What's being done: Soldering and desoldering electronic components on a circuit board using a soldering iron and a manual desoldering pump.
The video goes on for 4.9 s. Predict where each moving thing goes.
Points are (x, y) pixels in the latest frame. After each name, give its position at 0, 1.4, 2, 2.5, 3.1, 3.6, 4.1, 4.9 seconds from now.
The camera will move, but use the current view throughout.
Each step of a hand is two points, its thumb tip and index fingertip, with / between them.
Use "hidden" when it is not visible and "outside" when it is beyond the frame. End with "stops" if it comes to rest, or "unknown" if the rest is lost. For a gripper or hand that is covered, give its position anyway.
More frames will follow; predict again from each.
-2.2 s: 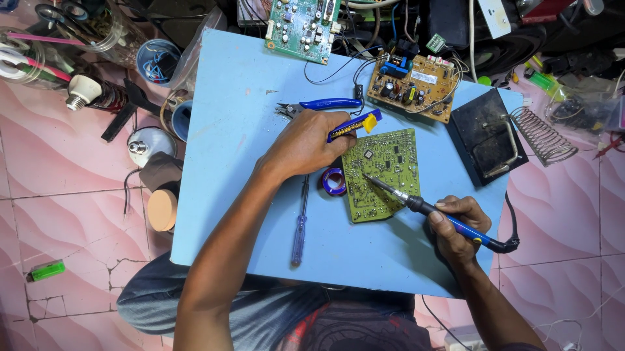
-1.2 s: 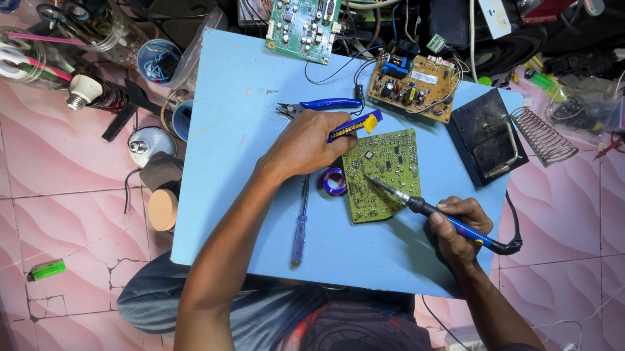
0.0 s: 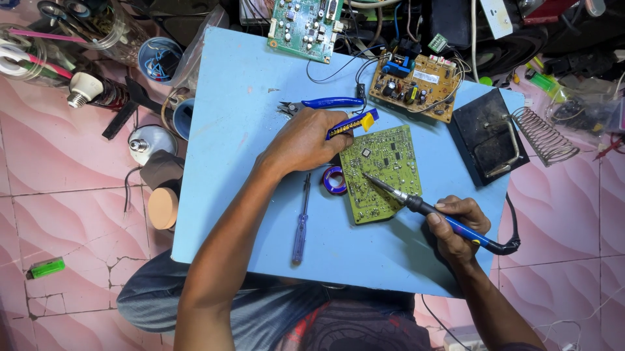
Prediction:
blue and yellow desoldering pump: (335, 131) (307, 92) (325, 96) (337, 104) (321, 97) (271, 91) (321, 103) (360, 130)
left hand: (343, 138)/(346, 139) (331, 94)/(318, 95) (356, 106)/(339, 62) (363, 105)/(350, 65) (336, 90)/(344, 102) (261, 69)/(290, 97) (348, 101)/(341, 94) (386, 141)/(378, 129)

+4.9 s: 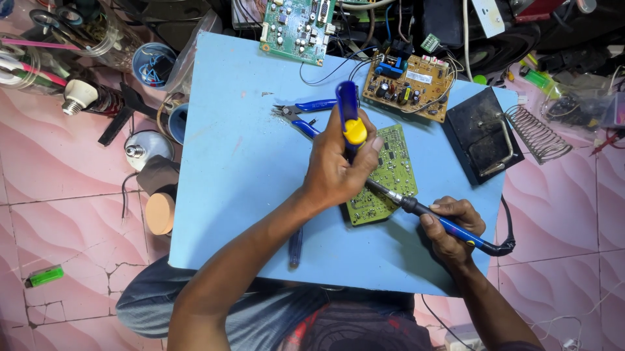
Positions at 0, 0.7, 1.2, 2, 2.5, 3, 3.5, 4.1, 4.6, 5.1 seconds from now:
blue and black soldering iron: (432, 215) (438, 210) (440, 196) (444, 184) (454, 184) (460, 182) (459, 180) (456, 176) (452, 177) (445, 180)
blue and yellow desoldering pump: (353, 133) (274, 86) (263, 82) (329, 138) (330, 127) (331, 127) (332, 125) (327, 123) stops
left hand: (379, 143)/(371, 130) (299, 86)/(293, 70) (291, 69)/(279, 67) (341, 156)/(329, 146) (339, 142)/(337, 141) (342, 144)/(345, 133) (341, 144)/(346, 136) (340, 141)/(345, 131) stops
right hand: (427, 213)/(433, 211) (437, 214)/(444, 207) (442, 200)/(452, 188) (460, 182)/(449, 174) (472, 186)/(462, 178) (479, 190)/(468, 176) (480, 185)/(470, 173) (465, 187)/(466, 168) (459, 196)/(461, 169) (443, 200)/(448, 172)

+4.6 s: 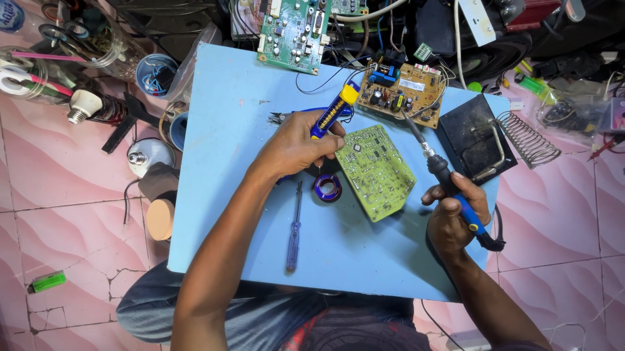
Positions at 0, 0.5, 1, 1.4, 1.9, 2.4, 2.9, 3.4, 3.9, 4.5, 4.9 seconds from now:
blue and black soldering iron: (446, 180) (439, 183) (450, 188) (447, 190) (439, 196) (440, 196) (442, 201) (438, 201) (435, 203) (432, 204) (430, 206)
olive green circuit board: (374, 172) (365, 177) (369, 178) (369, 178) (366, 179) stops
right hand: (453, 199)/(454, 172) (437, 203)/(442, 175) (456, 207)/(458, 177) (455, 204)/(460, 185) (450, 203)/(451, 193) (445, 202)/(453, 194) (451, 196)/(449, 195) (445, 198)/(444, 196) (441, 199)/(441, 199) (435, 202)/(439, 200) (430, 202)/(436, 200)

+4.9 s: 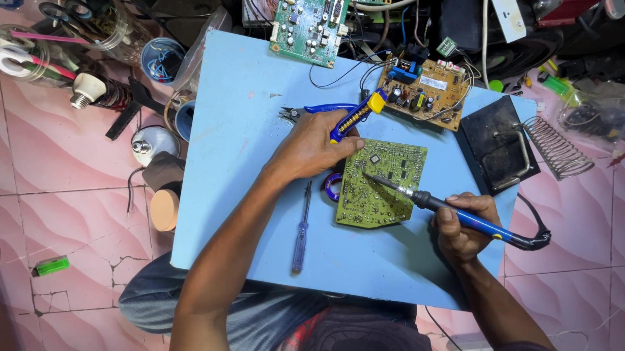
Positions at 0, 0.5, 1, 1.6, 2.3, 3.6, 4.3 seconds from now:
blue and black soldering iron: (444, 209) (444, 213) (444, 217) (443, 222) (445, 216) (447, 203) (449, 203)
right hand: (445, 205)/(451, 203) (441, 211)/(447, 206) (436, 214)/(444, 207) (430, 220)/(439, 216) (441, 214)/(446, 208) (448, 202)/(447, 198) (451, 200)/(448, 198)

